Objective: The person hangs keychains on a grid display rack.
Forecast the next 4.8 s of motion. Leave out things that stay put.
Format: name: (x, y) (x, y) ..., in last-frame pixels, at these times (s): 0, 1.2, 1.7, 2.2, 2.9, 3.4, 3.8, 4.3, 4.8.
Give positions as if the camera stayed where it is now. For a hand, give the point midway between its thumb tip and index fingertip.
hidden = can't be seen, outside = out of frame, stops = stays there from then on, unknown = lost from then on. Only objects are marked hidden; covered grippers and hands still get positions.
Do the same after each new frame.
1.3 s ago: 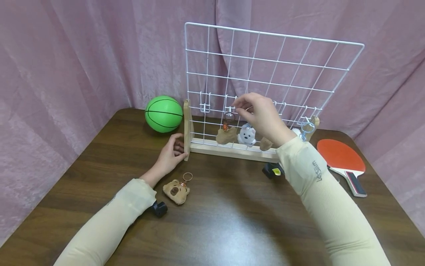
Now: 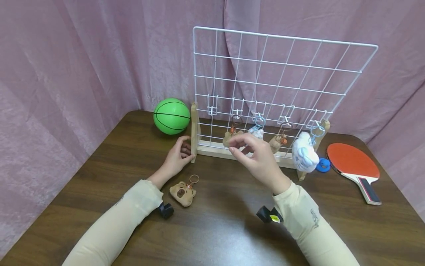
right hand: (228, 146) (199, 174) (194, 176) (193, 178) (194, 179) (195, 177) (196, 176) (198, 174) (199, 173)

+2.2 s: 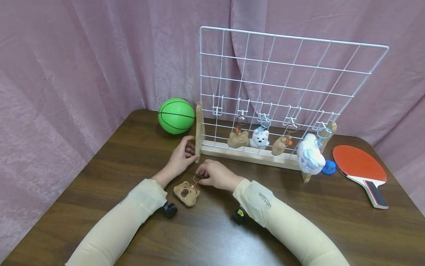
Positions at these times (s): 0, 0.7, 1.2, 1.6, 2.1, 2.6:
right hand: (196, 178) (198, 179) (198, 177) (199, 176) (202, 174) (203, 173)

